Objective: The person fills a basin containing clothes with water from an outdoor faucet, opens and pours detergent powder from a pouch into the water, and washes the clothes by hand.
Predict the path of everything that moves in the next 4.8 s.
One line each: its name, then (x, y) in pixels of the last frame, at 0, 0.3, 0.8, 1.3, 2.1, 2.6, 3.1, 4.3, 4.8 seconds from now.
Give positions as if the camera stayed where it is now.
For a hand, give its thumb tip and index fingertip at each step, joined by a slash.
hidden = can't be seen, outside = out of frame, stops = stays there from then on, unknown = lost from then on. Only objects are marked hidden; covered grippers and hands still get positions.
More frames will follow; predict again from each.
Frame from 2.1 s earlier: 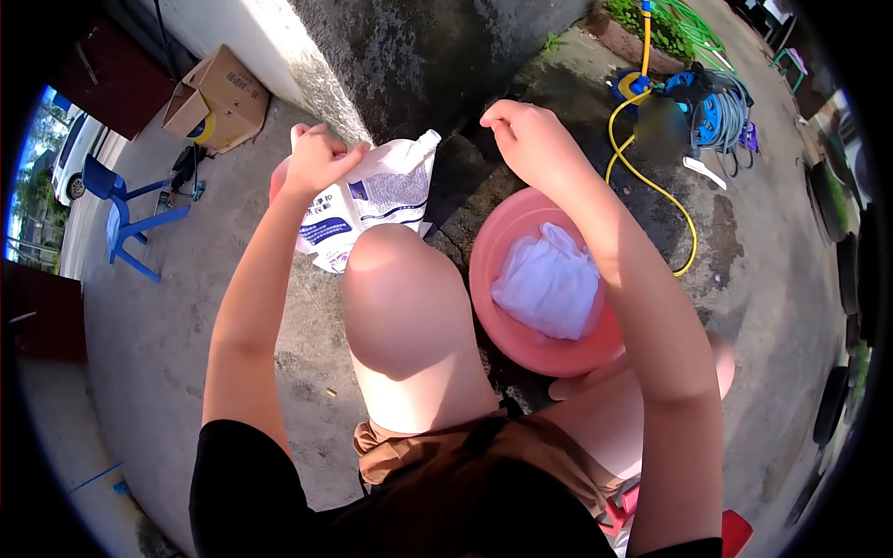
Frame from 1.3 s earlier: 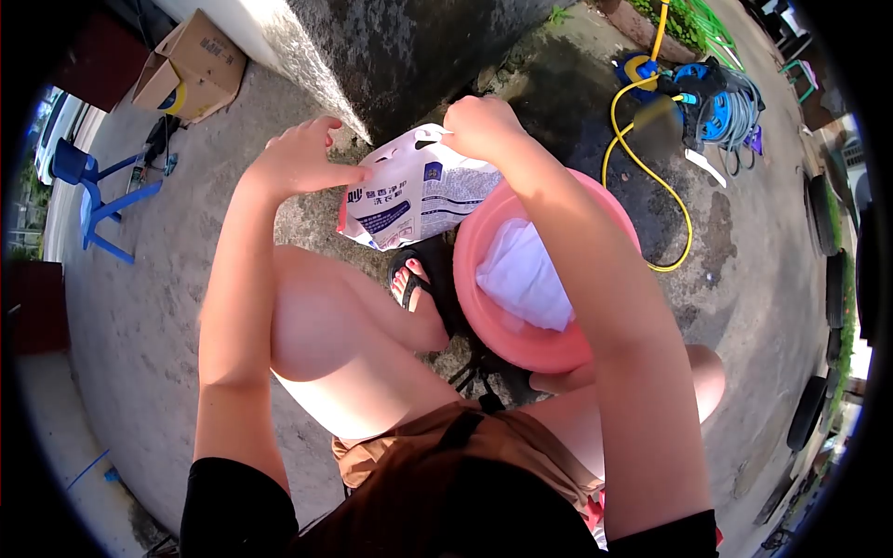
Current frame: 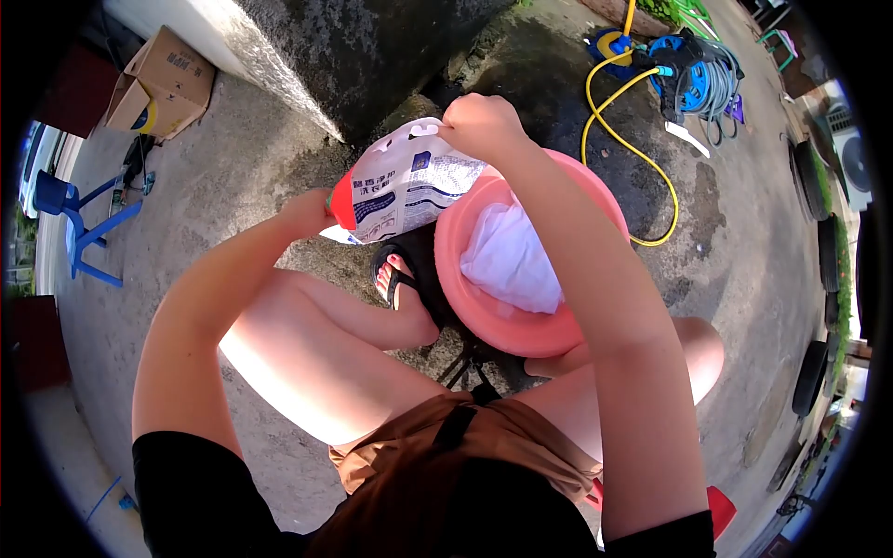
red and white OMO detergent pouch: (405, 184) (399, 178) (373, 186) (399, 192) (391, 179) (404, 196) (397, 199) (421, 191) (424, 195)
left hand: (339, 218)/(335, 204) (329, 192)/(327, 191) (306, 146)/(308, 144) (344, 143)/(345, 138) (299, 120)/(309, 109) (337, 112)/(342, 104) (381, 108)/(393, 102) (409, 108)/(422, 100) (441, 125)/(453, 118)
right hand: (445, 132)/(458, 133) (457, 125)/(470, 128) (483, 181)/(493, 185) (498, 220)/(497, 212) (450, 216)/(447, 189) (417, 235)/(413, 209) (395, 247)/(389, 231) (404, 243)/(397, 231) (400, 227)/(393, 227)

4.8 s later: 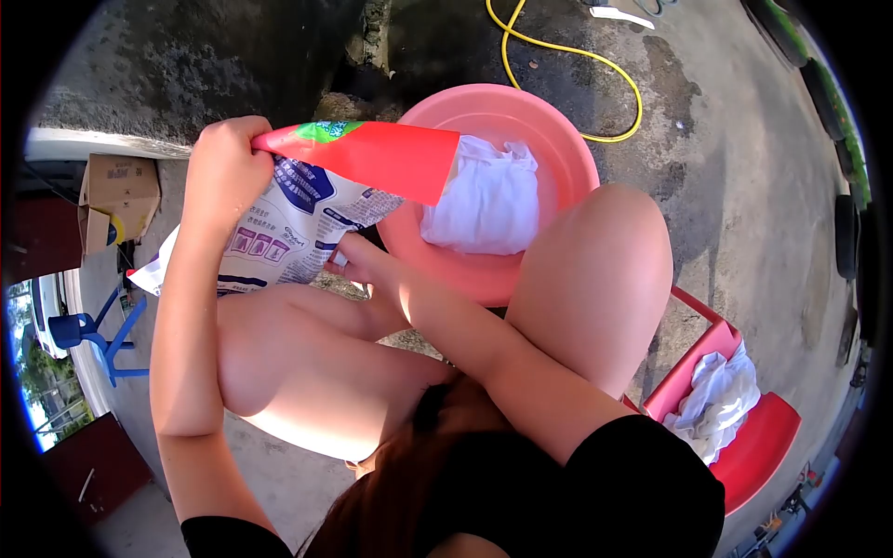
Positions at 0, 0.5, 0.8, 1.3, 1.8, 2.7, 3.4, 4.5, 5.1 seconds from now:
red and white OMO detergent pouch: (303, 202) (300, 198) (307, 199) (297, 194) (270, 178) (301, 209) (307, 211) (264, 237) (262, 240)
small white screw cap: (339, 258) (343, 256) (342, 254) hidden hidden hidden hidden (354, 137) (336, 146)
left hand: (252, 151)/(265, 135) (254, 144)/(270, 129) (240, 150)/(254, 135) (192, 194)/(202, 175) (191, 190)/(193, 180) (200, 154)/(189, 129) (293, 171)/(290, 168) (230, 215)/(228, 225) (232, 211)/(230, 221)
right hand: (315, 234)/(312, 235) (313, 226)/(310, 227) (313, 228)/(311, 228) (309, 222)/(305, 220) (302, 203)/(297, 192) (343, 222)/(337, 208) (385, 241)/(386, 251) (355, 154)/(352, 130) (337, 156)/(352, 144)

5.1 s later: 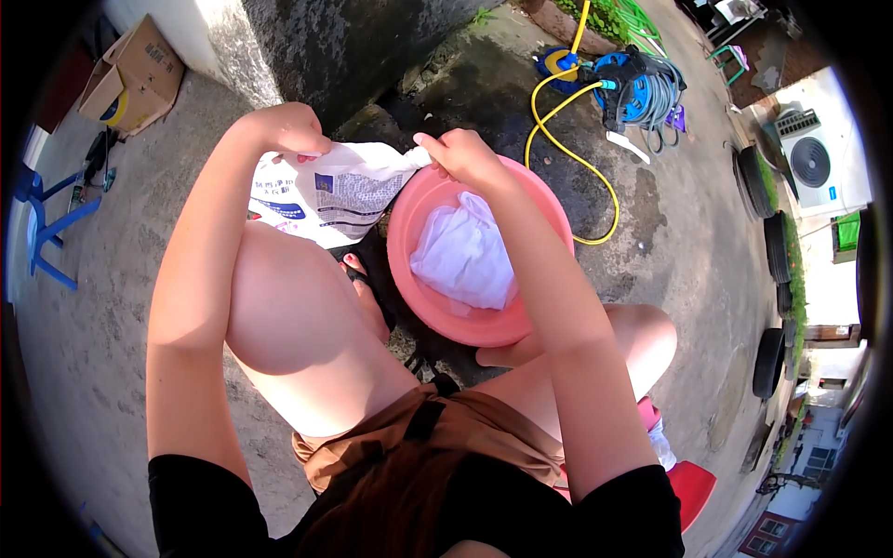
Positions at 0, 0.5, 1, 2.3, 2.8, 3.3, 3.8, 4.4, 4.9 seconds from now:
red and white OMO detergent pouch: (328, 193) (330, 190) (330, 189) (337, 190) (336, 189) (336, 191) (296, 166) (186, 216) (225, 163)
small white screw cap: (424, 152) (426, 151) (421, 156) (426, 154) (423, 153) (403, 123) (382, 92) (126, 89) (122, 138)
left hand: (319, 148)/(305, 158) (322, 149)/(305, 157) (325, 149)/(307, 157) (331, 153)/(306, 159) (333, 152)/(309, 158) (334, 152)/(309, 157) (267, 111)/(257, 120) (115, 106)/(119, 120) (172, 93)/(183, 102)
right hand: (423, 161)/(435, 158) (418, 147)/(430, 159) (415, 156)/(434, 162) (423, 143)/(434, 160) (414, 146)/(425, 132) (417, 149)/(421, 145) (455, 178)/(457, 150) (436, 163)/(430, 141) (470, 181)/(460, 162)

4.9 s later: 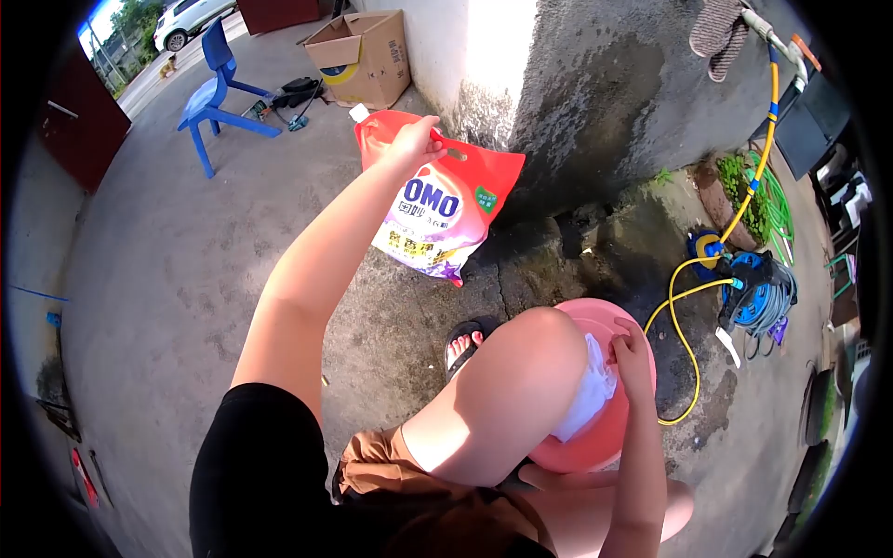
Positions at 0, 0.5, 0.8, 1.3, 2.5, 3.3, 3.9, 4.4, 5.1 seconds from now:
small white screw cap: (360, 113) (347, 130) stops
white garment: (590, 388) (590, 388) (590, 388) (577, 402) (588, 383) (672, 388) (580, 389) (574, 391) (652, 382)
left hand: (433, 119)/(437, 132) (408, 137)/(424, 147) (409, 147)/(426, 161) (676, 386)/(663, 377) (552, 368)/(542, 365) (558, 343)/(550, 346) (563, 347)/(555, 346) (563, 364)/(556, 359) (566, 350)/(560, 349)
right hand: (617, 336)/(616, 318) (536, 222)/(531, 197) (602, 279)/(604, 256) (600, 396)/(600, 399) (623, 397)/(616, 398) (717, 381)/(711, 373) (528, 405)/(527, 394) (553, 421)/(566, 409) (708, 370)/(700, 366)

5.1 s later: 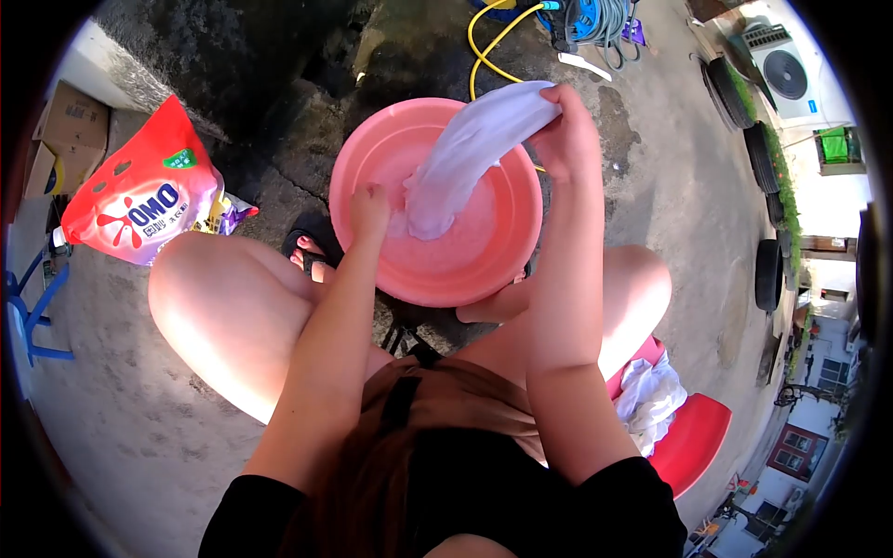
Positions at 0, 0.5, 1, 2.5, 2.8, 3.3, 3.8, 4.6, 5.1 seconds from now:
white garment: (467, 153) (507, 124) (434, 210) (460, 189) (463, 191) (442, 177) (464, 174) (416, 192) (442, 171)
left hand: (376, 186)/(374, 188) (365, 179)/(365, 182) (376, 188)/(373, 192) (426, 191)/(429, 181) (412, 159)/(422, 163) (426, 153)/(448, 150) (418, 141)/(441, 135) (411, 142)/(418, 141) (413, 141)/(420, 141)
right hand: (546, 90)/(530, 91) (614, 64)/(593, 58) (438, 268)/(445, 268) (505, 163)/(489, 165) (536, 173)/(531, 168) (429, 219)/(466, 179) (505, 187)/(512, 160) (429, 196)/(418, 184) (467, 180)/(460, 166)

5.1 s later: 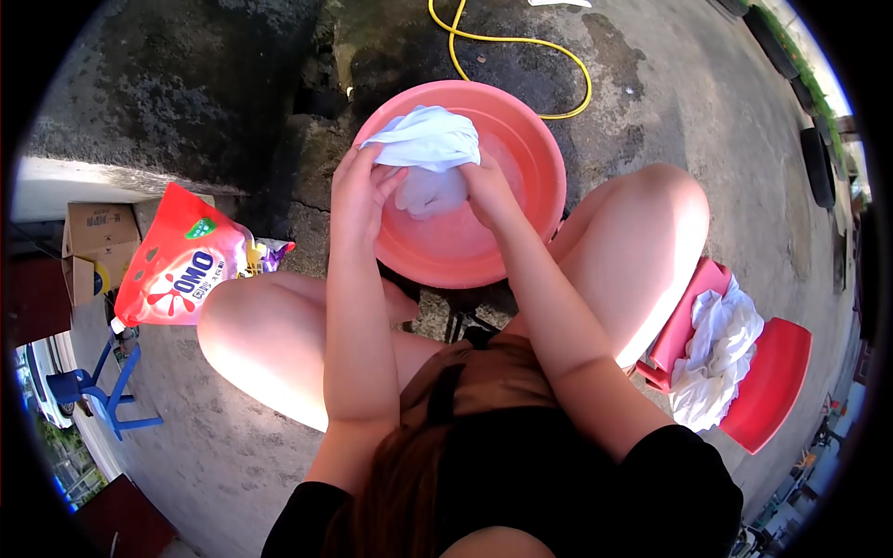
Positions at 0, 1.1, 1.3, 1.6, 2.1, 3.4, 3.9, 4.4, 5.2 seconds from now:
white garment: (427, 156) (443, 194) (439, 193) (438, 190) (439, 188) (439, 187) (445, 200) (452, 204) (467, 165)
left hand: (377, 141)/(387, 138) (384, 172)/(377, 169) (402, 181)/(397, 179) (421, 209)/(414, 209) (446, 246)/(444, 247) (418, 213)/(397, 200) (483, 265)/(490, 256) (435, 199)/(442, 216) (384, 142)/(402, 139)
right hand: (452, 156)/(444, 145) (489, 166)/(498, 152) (475, 188)/(480, 173) (457, 236)/(458, 228) (446, 264)/(443, 261) (450, 268)/(452, 265) (468, 213)/(480, 208) (458, 184)/(460, 183) (502, 111)/(506, 102)

